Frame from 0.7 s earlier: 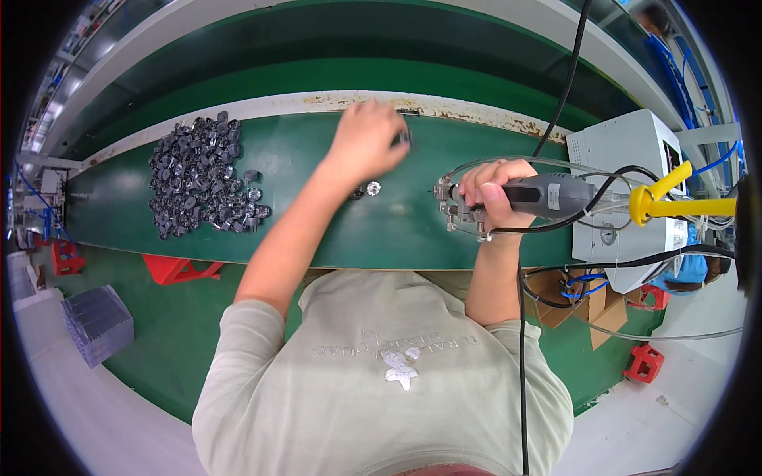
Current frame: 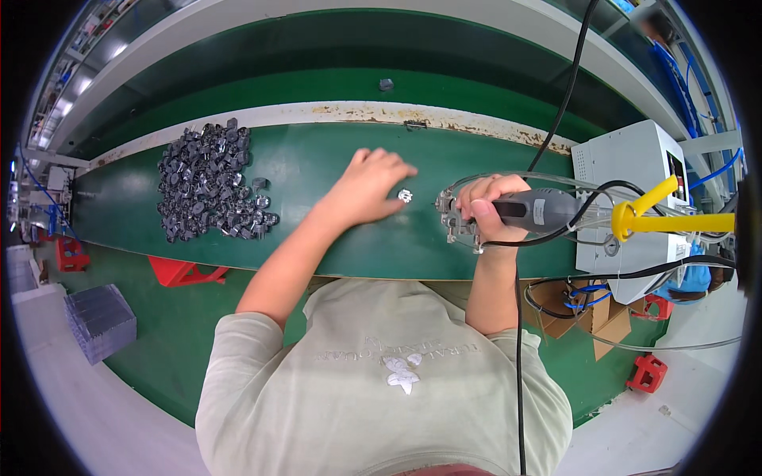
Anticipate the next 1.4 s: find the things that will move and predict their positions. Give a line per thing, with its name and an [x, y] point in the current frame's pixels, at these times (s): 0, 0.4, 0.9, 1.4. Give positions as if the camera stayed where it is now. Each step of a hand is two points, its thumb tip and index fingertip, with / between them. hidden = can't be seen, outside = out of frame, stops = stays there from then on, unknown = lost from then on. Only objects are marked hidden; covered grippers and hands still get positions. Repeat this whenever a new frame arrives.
small black plug part: [386, 86] [369, 58] [345, 63] [345, 63]
small black plug part with metal contacts: [405, 195] [406, 196] [424, 209] [417, 212]
left hand: [399, 185]/[408, 165] [379, 85]/[385, 78] [405, 219]/[420, 195] [420, 224]/[419, 202]

